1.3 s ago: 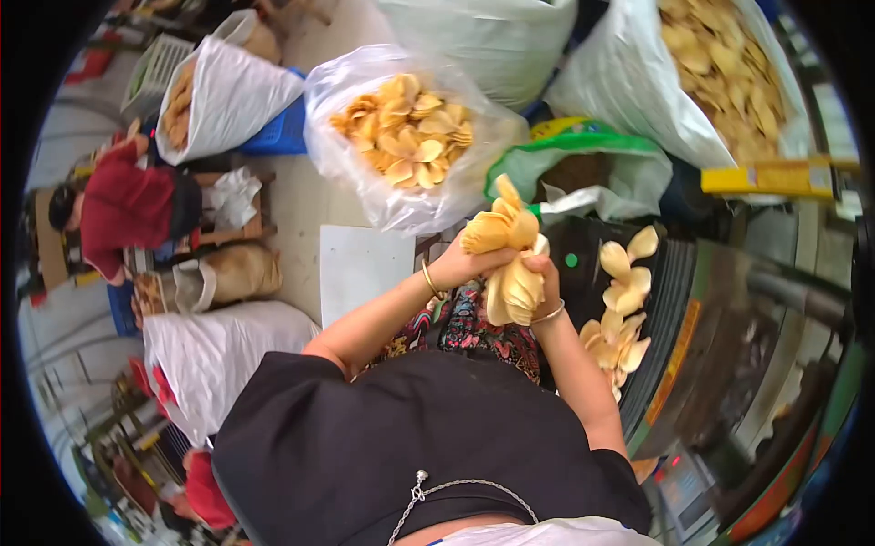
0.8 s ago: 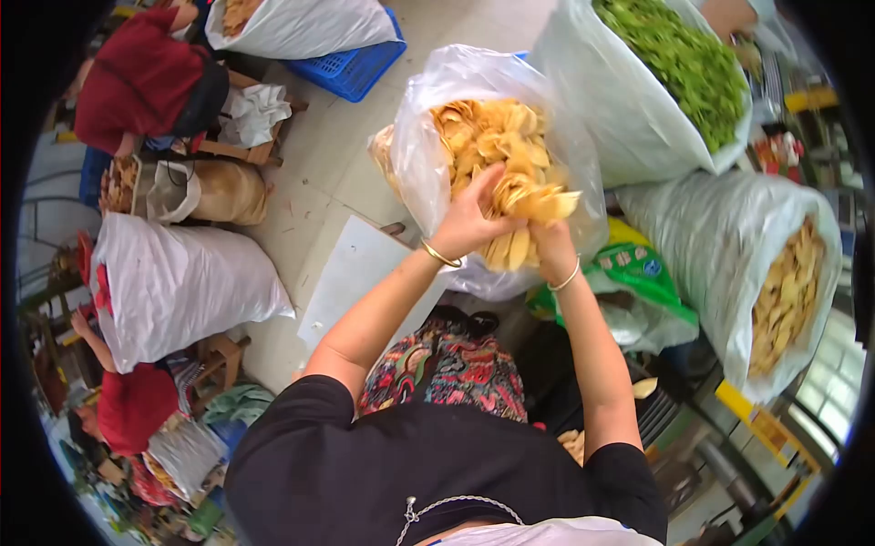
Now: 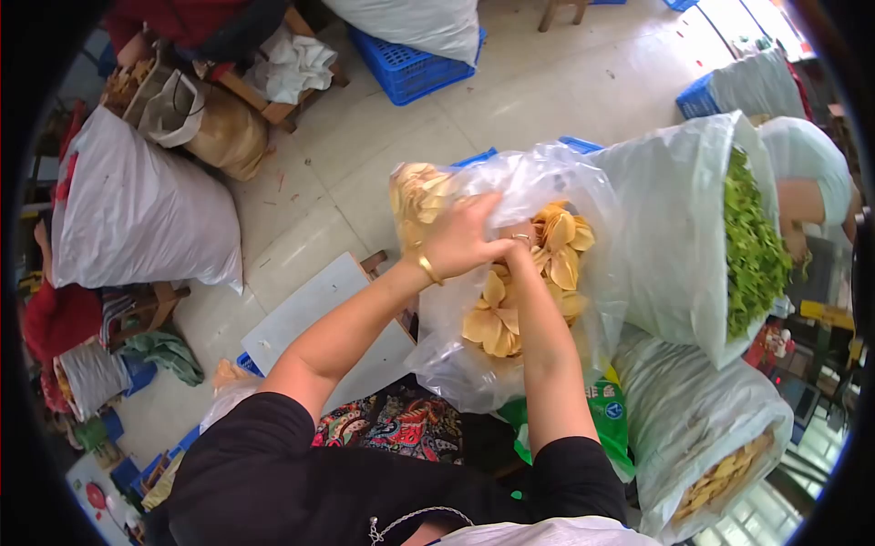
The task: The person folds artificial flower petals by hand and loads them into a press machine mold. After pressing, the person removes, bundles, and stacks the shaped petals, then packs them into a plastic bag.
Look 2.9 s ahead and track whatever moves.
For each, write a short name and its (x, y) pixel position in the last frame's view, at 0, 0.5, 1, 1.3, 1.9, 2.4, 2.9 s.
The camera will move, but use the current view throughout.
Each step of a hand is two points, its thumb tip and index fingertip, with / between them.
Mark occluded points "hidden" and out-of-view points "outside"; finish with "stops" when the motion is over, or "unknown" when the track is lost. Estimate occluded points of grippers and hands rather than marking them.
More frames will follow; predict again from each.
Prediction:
wooden stool with pale gray top: (328, 332) (337, 340) (278, 327) (274, 327) outside hidden hidden
left hand: (503, 236)/(499, 198) (328, 284)/(307, 274) (268, 346)/(252, 334) (274, 363)/(262, 357) outside unknown
right hand: (494, 223)/(502, 212) (512, 373)/(515, 366) (476, 470)/(479, 464) (453, 507)/(454, 502) unknown

